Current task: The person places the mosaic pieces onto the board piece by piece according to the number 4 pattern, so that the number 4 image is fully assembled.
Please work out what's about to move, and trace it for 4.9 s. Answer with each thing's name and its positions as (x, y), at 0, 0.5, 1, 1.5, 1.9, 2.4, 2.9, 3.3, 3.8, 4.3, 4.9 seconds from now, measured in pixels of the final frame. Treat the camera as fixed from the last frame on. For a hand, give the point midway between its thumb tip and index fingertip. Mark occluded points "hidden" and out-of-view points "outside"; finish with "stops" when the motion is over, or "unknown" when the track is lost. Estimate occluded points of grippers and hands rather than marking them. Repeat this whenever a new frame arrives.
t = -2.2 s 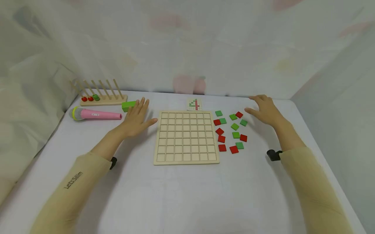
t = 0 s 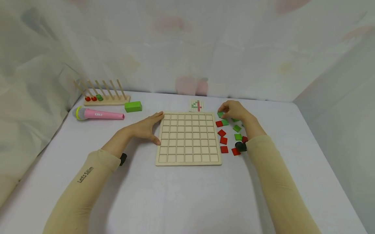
mint green square tile: (221, 114) (221, 114) (212, 107) (201, 106) (197, 111) (196, 116) stops
right hand: (217, 114) (217, 113) (209, 105) (197, 104) (192, 109) (192, 113) (191, 114) (190, 115) (193, 113) (210, 108) (223, 118)

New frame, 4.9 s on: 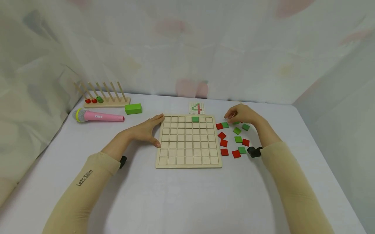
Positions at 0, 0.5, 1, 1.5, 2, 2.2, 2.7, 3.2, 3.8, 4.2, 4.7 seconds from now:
mint green square tile: (225, 125) (225, 125) (225, 125) (225, 124) (225, 124) (224, 122) (214, 119) (199, 119) (189, 121) (188, 123) (188, 125)
right hand: (223, 120) (222, 124) (222, 125) (222, 125) (222, 123) (221, 121) (211, 118) (195, 118) (185, 120) (183, 121) (183, 122)

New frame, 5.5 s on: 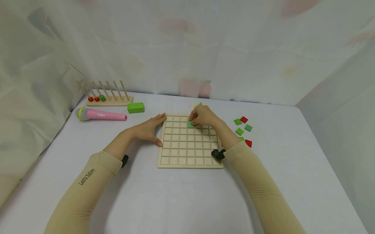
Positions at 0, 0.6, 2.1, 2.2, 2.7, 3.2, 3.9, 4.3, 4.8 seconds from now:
right hand: (186, 123) (186, 122) (228, 115) (231, 115) (235, 120) stops

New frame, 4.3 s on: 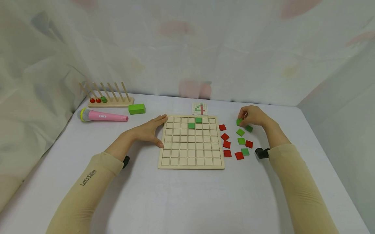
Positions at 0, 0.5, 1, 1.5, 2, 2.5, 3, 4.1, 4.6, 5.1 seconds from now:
lime green square tile: (239, 122) (238, 122) (233, 117) (211, 117) (193, 121) (186, 125) (184, 130) stops
right hand: (236, 123) (234, 123) (228, 117) (206, 116) (189, 121) (181, 124) (179, 128) (180, 130) (181, 126) (194, 119)

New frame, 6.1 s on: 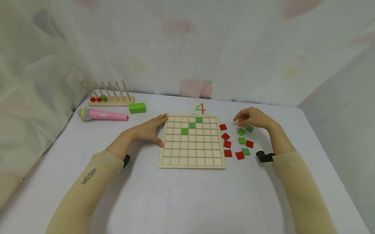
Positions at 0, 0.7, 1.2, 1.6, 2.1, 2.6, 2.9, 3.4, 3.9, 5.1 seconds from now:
lime green square tile: (241, 132) (241, 132) (241, 132) (241, 132) (241, 132) (238, 129) (232, 124) (216, 124) (203, 126) (178, 131)
right hand: (233, 123) (238, 131) (238, 132) (238, 133) (238, 132) (235, 129) (229, 125) (213, 124) (199, 126) (174, 130)

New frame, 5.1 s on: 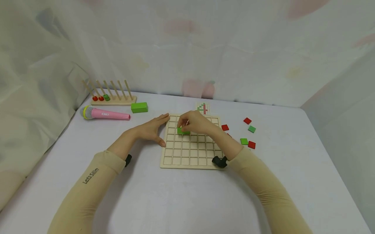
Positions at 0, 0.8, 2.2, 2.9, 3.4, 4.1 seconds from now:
right hand: (176, 130) (174, 135) (184, 124) (218, 114) (238, 119) (249, 128)

